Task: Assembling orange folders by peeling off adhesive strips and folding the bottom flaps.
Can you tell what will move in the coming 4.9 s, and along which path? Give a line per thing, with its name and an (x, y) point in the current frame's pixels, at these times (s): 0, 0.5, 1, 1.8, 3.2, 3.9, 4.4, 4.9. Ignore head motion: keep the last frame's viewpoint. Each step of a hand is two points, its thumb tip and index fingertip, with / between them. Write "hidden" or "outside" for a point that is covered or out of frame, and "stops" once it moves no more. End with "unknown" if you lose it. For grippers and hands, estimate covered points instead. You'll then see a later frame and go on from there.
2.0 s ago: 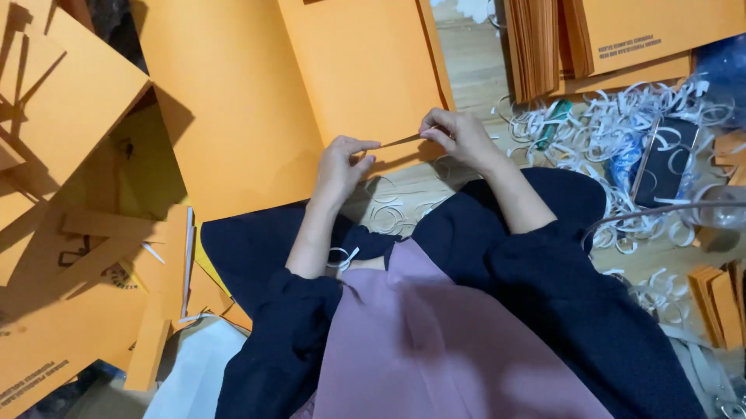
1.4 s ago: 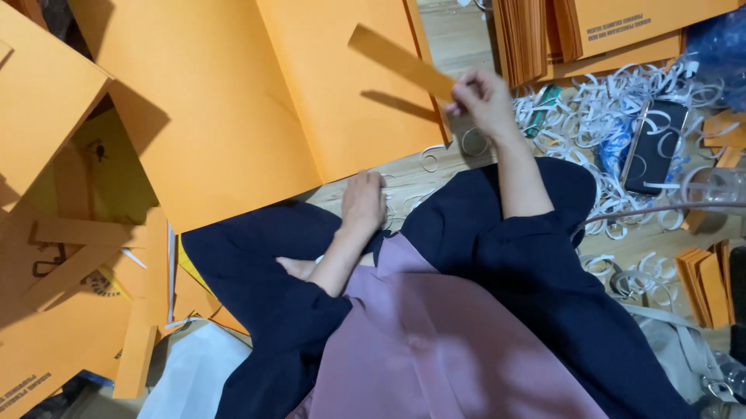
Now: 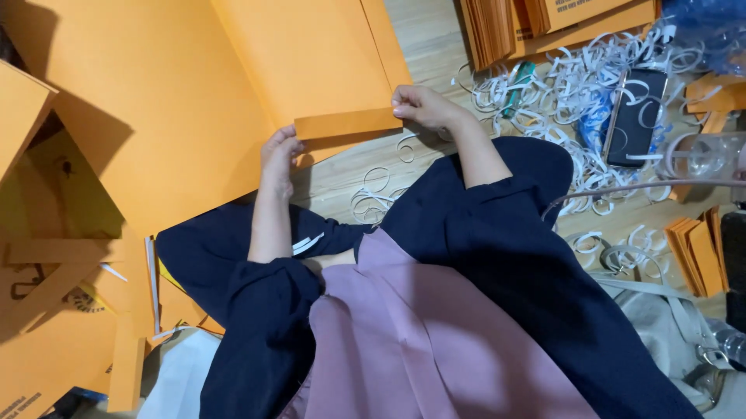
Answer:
orange paper flap strip: (346, 122) (346, 125) (347, 129) (352, 138) stops
left hand: (300, 147)/(302, 128) (312, 143)/(305, 141) (314, 148)/(305, 153) (319, 160)/(310, 160) stops
right hand: (391, 115)/(396, 112) (392, 121)/(394, 104) (394, 116)/(404, 115) (394, 131)/(397, 123) stops

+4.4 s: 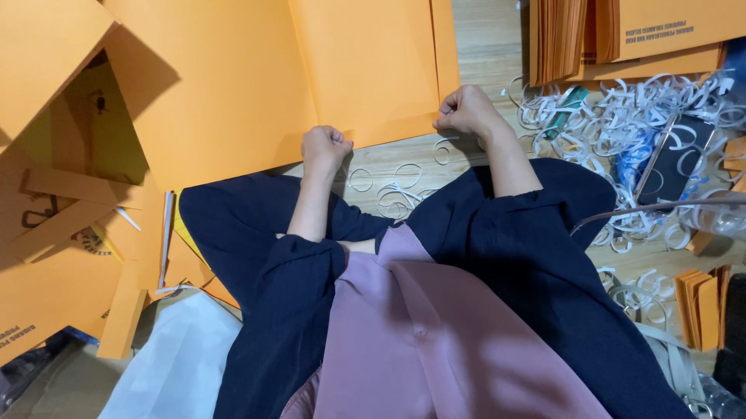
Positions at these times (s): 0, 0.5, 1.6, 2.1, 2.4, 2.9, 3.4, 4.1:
orange printed folder: (301, 70) (301, 70) (301, 70) (301, 70) (301, 70) (305, 43) (352, 32) (346, 26)
orange paper flap strip: (393, 130) (392, 130) (390, 134) (391, 130) (391, 130) (411, 116) hidden hidden
left hand: (350, 145)/(344, 146) (348, 145)/(343, 146) (396, 169)/(387, 146) (363, 173)/(344, 154) (250, 155)/(188, 143) (239, 136)/(218, 131) (420, 118)/(422, 113) (343, 96)/(314, 58)
right hand: (440, 126)/(444, 124) (435, 127)/(445, 123) (414, 149)/(414, 137) (435, 146)/(438, 138) (435, 153)/(439, 139) (452, 129)/(464, 102) (423, 148)/(434, 143) (390, 77)/(408, 37)

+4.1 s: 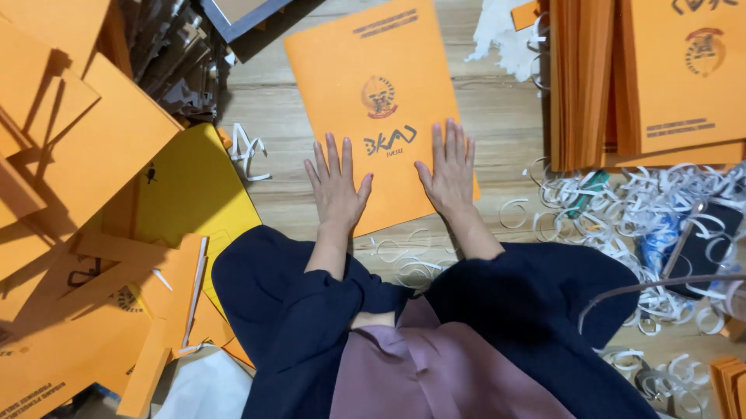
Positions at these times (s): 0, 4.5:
left hand: (371, 174)/(347, 140) (98, 192)/(57, 143)
right hand: (417, 160)/(436, 125) (640, 164)/(644, 138)

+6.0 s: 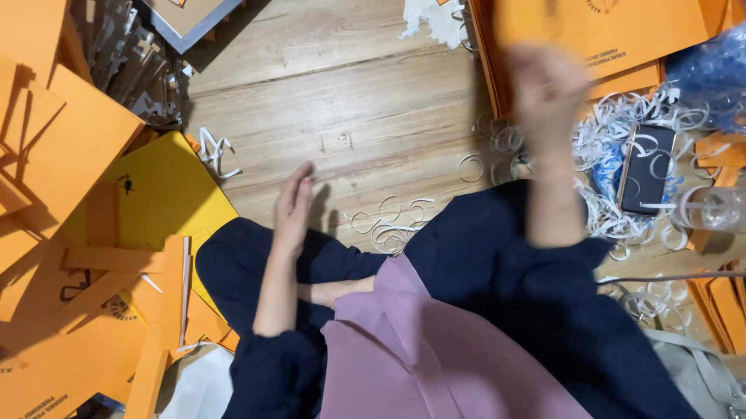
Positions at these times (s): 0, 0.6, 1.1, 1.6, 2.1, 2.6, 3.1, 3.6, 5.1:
orange printed folder: (548, 17) (346, 114) (368, 96) (398, 83) stops
orange flap strip with white tape: (176, 291) (176, 291) (176, 291) (176, 291) (176, 291) (176, 291) (176, 291) (176, 291) (274, 195)
left hand: (305, 181)/(308, 163) (315, 169)/(315, 162) (257, 181)/(239, 145) (313, 161)/(286, 134) (283, 121)/(271, 88) (281, 97)/(258, 65) (335, 218)/(302, 197) (310, 199)/(281, 190) (262, 175)/(250, 150)
right hand: (522, 56)/(507, 55) (329, 203)/(343, 170) (498, 80)/(488, 57) (356, 154)/(359, 118) (357, 149)/(357, 114) (358, 148)/(358, 111) (357, 150)/(359, 115) (377, 194)/(370, 162) (358, 213)/(356, 219)

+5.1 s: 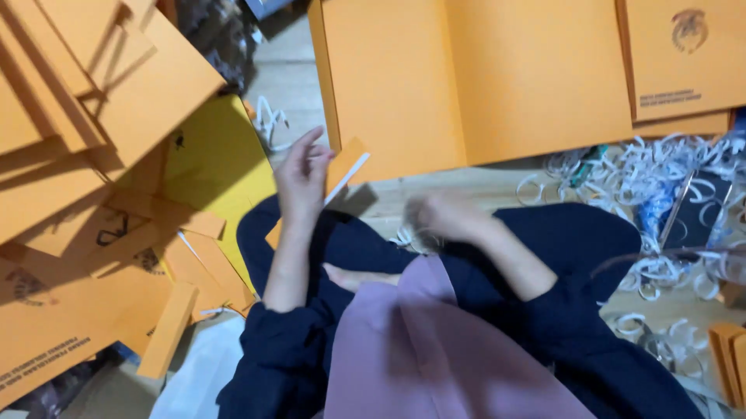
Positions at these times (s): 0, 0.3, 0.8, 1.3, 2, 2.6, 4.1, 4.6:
orange flap strip with white tape: (332, 180) (376, 205) (398, 163) (418, 122) (403, 142) (401, 151) (423, 191) (425, 187)
orange flap strip with white tape: (335, 183) (377, 210) (391, 183) (225, 154) stops
left hand: (324, 158)/(318, 131) (406, 175)/(408, 159) (351, 162)/(350, 153) (216, 160)/(199, 155) (368, 157)/(362, 157) (386, 153)/(376, 162) (378, 197)/(375, 199) (383, 193)/(379, 195)
right hand: (406, 212)/(401, 217) (420, 179)/(419, 177) (447, 141)/(445, 141) (459, 124)/(457, 119) (421, 128)/(424, 116) (386, 152)/(387, 149) (397, 218)/(397, 217) (397, 209)/(394, 204)

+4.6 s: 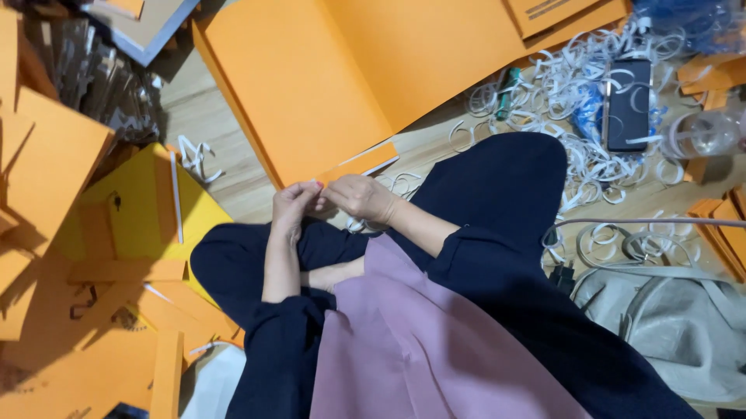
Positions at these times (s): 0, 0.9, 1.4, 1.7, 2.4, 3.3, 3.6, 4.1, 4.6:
orange flap strip with white tape: (356, 165) (349, 164) (345, 154) (339, 151) (334, 141) (343, 184) (344, 177) (325, 153) (326, 151)
left hand: (321, 184)/(320, 188) (320, 181)/(322, 182) (320, 179)/(322, 180) (316, 174)/(319, 176) (312, 164)/(317, 167) (319, 191)/(322, 193) (320, 187)/(323, 188) (312, 174)/(307, 165) (311, 169)/(300, 155)
right hand: (326, 194)/(323, 190) (322, 193)/(321, 188) (321, 188)/(321, 185) (316, 177)/(313, 176) (313, 168)/(311, 162) (327, 206)/(327, 203) (324, 202)/(324, 192) (334, 161)/(333, 132) (331, 156)/(333, 134)

